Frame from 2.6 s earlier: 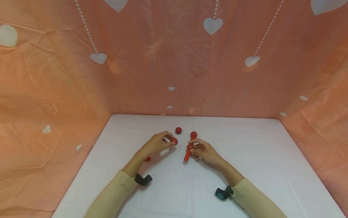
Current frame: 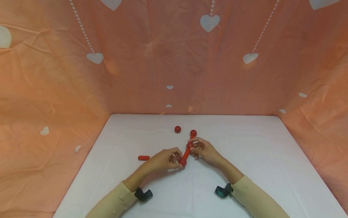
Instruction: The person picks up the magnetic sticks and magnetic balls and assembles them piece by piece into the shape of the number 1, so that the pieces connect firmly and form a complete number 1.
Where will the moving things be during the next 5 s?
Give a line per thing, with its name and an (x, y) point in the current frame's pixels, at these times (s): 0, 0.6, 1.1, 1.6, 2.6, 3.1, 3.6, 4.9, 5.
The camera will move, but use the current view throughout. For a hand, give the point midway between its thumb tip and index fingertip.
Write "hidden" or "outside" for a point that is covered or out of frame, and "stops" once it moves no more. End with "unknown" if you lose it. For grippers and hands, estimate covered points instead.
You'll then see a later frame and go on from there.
left hand: (180, 164) (182, 164) (181, 163) (180, 163) (166, 154) (166, 146) (161, 147) (143, 160) (142, 160)

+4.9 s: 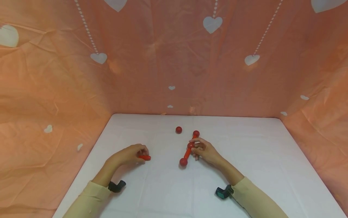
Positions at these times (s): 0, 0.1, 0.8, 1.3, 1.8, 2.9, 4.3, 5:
red magnetic stick: (145, 157) (145, 157) (148, 157) (156, 158) (163, 161) (172, 167) (179, 171) (180, 171)
left hand: (144, 160) (143, 160) (147, 159) (155, 160) (162, 164) (171, 171) (177, 174) (178, 174)

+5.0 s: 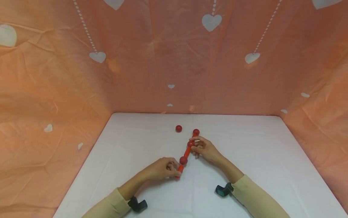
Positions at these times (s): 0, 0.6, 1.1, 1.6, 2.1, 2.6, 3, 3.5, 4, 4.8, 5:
left hand: (178, 173) (178, 171) (177, 170) (177, 169) (176, 168) (174, 159) (174, 147) (174, 138) (175, 131) (178, 128) (178, 128)

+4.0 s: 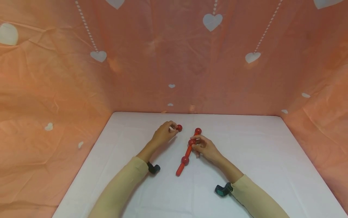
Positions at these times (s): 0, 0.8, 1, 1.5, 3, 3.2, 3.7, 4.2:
red ball-and-stick chain: (191, 143) (192, 143) (192, 142) (192, 142) (192, 142) (192, 142) (185, 141) (186, 141)
red magnetic ball: (179, 128) (179, 128) (179, 127) (179, 128) (178, 139) (175, 142) (171, 147) (166, 149)
left hand: (175, 130) (178, 128) (178, 128) (178, 129) (176, 140) (174, 142) (170, 147) (165, 150)
right hand: (189, 143) (189, 143) (189, 143) (190, 143) (190, 144) (190, 144) (190, 143) (181, 149)

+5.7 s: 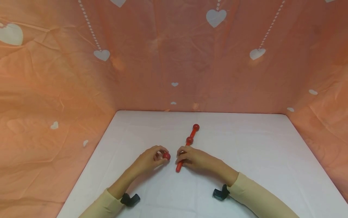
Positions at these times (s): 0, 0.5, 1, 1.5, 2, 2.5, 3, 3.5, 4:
red magnetic ball: (183, 156) (182, 157) (182, 156) (183, 156) (183, 156) (183, 156) (183, 156) (187, 153) (190, 150)
red magnetic stick: (179, 166) (179, 166) (178, 166) (179, 166) (179, 166) (179, 165) (181, 165) (185, 162) (191, 159)
red magnetic ball: (166, 156) (169, 162) (170, 167) (171, 172) (174, 174) (175, 174) (177, 174) (183, 172) (190, 168)
left hand: (165, 158) (167, 163) (167, 168) (169, 173) (172, 175) (172, 176) (174, 176) (180, 174) (187, 170)
right hand: (178, 166) (177, 166) (177, 165) (177, 165) (178, 165) (178, 161) (182, 157) (185, 153) (190, 150)

